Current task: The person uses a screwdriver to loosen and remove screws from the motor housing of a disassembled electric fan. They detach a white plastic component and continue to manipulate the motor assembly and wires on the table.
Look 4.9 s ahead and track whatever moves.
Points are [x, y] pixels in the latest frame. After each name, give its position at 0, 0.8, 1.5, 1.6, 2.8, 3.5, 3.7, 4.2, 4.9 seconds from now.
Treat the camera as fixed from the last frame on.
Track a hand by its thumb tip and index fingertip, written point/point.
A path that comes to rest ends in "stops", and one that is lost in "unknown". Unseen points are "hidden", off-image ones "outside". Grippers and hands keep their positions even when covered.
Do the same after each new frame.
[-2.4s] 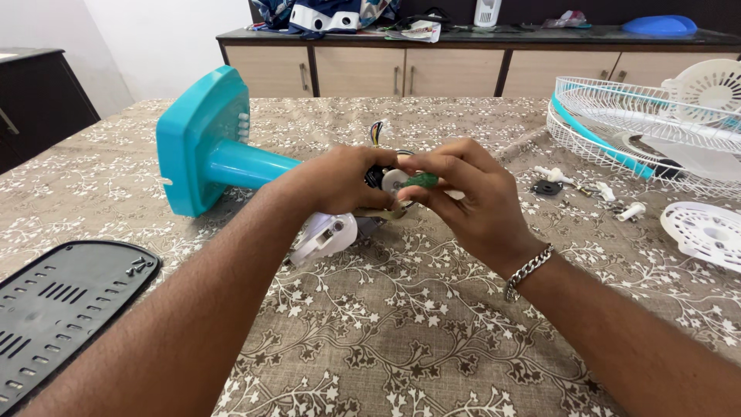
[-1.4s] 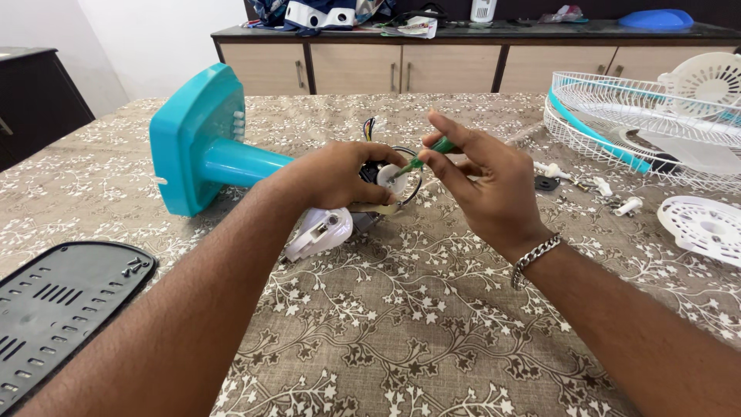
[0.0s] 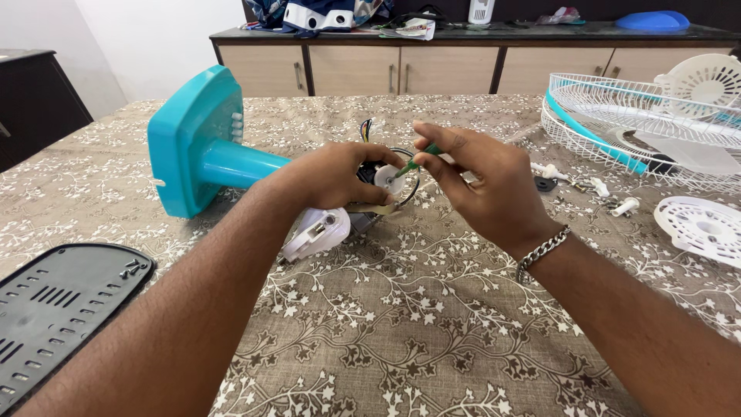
green-handled screwdriver: [421, 158] [416, 168] [415, 171] [416, 170] [420, 158] [418, 160] [419, 156] [417, 159] [406, 153]
right hand: [424, 163]/[413, 126] [397, 185]/[387, 154] [408, 178]/[401, 150] [407, 175]/[400, 141] [411, 171]/[406, 135] [411, 169]/[402, 136] [414, 165]/[406, 131] [416, 168]/[408, 121] [393, 166]/[390, 119]

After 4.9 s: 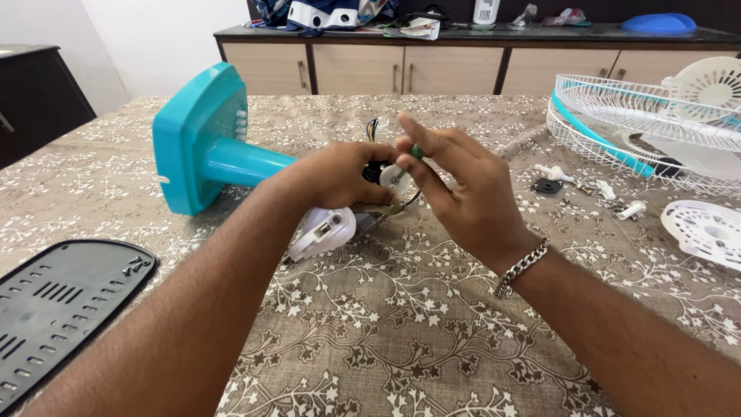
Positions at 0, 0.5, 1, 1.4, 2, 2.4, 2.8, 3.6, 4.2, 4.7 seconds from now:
green-handled screwdriver: [415, 154] [425, 164] [416, 163] [417, 168] [419, 160] [419, 163] [425, 166] [416, 159] [422, 168] [452, 154]
right hand: [401, 167]/[399, 119] [423, 168]/[411, 129] [406, 175]/[400, 143] [410, 178]/[396, 151] [416, 173]/[405, 139] [417, 169]/[409, 134] [423, 172]/[415, 131] [409, 169]/[405, 143] [407, 181]/[396, 147] [448, 144]/[463, 145]

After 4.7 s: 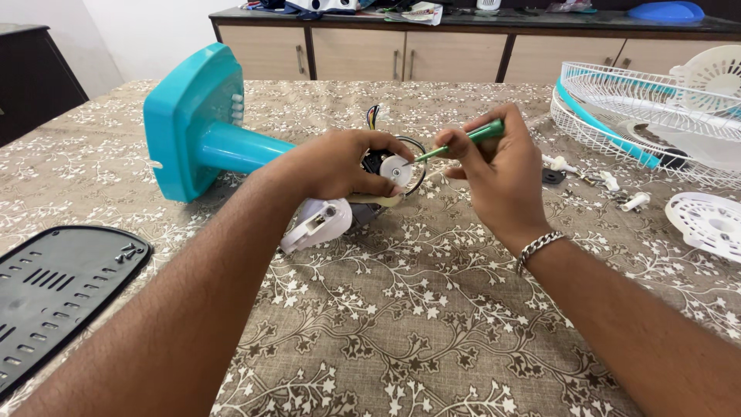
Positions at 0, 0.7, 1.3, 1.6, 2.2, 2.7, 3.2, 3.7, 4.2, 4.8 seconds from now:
green-handled screwdriver: [455, 144] [453, 161] [458, 177] [473, 168] [466, 167] [451, 205] [459, 194] [482, 176] [494, 183] [457, 148]
fan motor assembly with wires and white plastic bracket: [359, 191] [366, 206] [379, 212] [379, 212] [388, 219] [384, 215] [384, 216] [386, 224] [389, 223] [353, 193]
left hand: [396, 197]/[407, 158] [402, 191]/[413, 173] [423, 205]/[425, 195] [418, 209]/[431, 200] [402, 243]/[427, 198] [395, 236]/[418, 165] [399, 242]/[426, 193] [403, 254]/[437, 210] [407, 242]/[438, 199] [380, 186]/[395, 155]
right hand: [451, 132]/[466, 134] [438, 148]/[461, 148] [448, 151]/[462, 161] [471, 140]/[477, 154] [453, 174]/[447, 188] [439, 190]/[439, 213] [449, 203]/[449, 213] [469, 168]/[480, 174] [492, 167]/[493, 172] [446, 154]/[445, 148]

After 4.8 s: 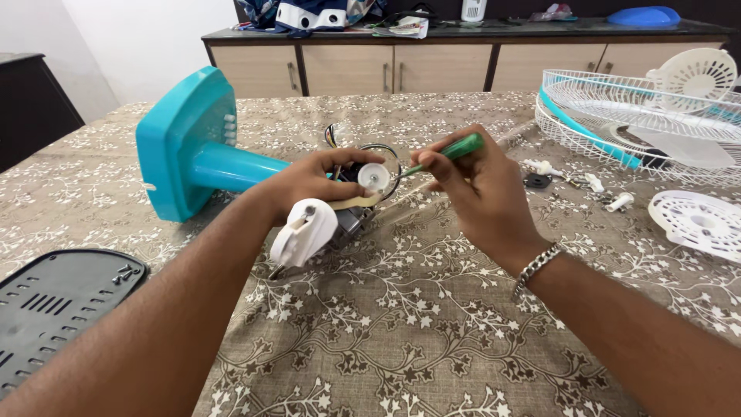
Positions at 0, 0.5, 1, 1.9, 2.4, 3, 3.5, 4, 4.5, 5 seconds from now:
green-handled screwdriver: [440, 156] [424, 163] [422, 168] [412, 163] [413, 166] [410, 162] [407, 170] [416, 162] [412, 171] [417, 166]
left hand: [370, 195]/[384, 165] [372, 194]/[383, 164] [374, 197]/[387, 166] [377, 203]/[388, 169] [381, 203]/[397, 169] [378, 206]/[395, 172] [379, 203]/[397, 171] [377, 202]/[390, 170] [382, 207]/[394, 172] [386, 211]/[397, 176]
right hand: [429, 162]/[430, 157] [414, 167]/[423, 157] [409, 176]/[420, 163] [389, 178]/[402, 140] [414, 170]/[405, 132] [416, 169]/[403, 132] [414, 179]/[402, 143] [410, 170]/[408, 134] [406, 176]/[403, 146] [410, 171]/[408, 139]

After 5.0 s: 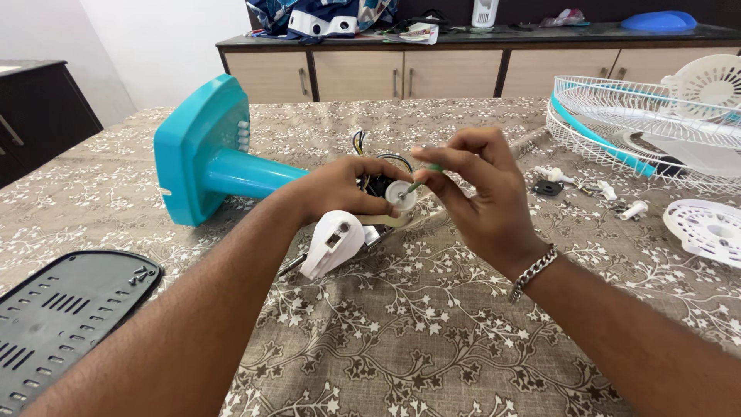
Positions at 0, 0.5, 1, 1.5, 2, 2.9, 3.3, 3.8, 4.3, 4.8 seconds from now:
right hand: [420, 179]/[418, 147] [437, 174]/[422, 145] [422, 185]/[415, 148] [418, 183]/[412, 145] [436, 176]/[424, 135] [423, 188]/[419, 137] [419, 189]/[415, 128] [422, 192]/[414, 148] [423, 186]/[415, 144] [428, 193]/[419, 145]

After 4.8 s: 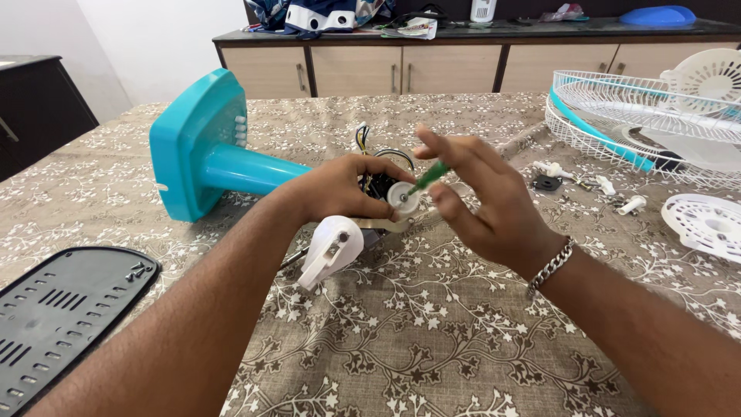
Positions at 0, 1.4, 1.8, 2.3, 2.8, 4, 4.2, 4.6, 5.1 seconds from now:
green-handled screwdriver: [430, 176] [432, 182] [429, 183] [431, 176] [436, 181] [433, 178] [438, 172] [443, 169] [445, 169]
right hand: [430, 188]/[421, 139] [414, 186]/[405, 165] [411, 198]/[401, 168] [419, 187]/[411, 148] [419, 194]/[412, 167] [426, 193]/[434, 142] [427, 190]/[445, 147] [434, 178]/[461, 139] [440, 170]/[461, 137]

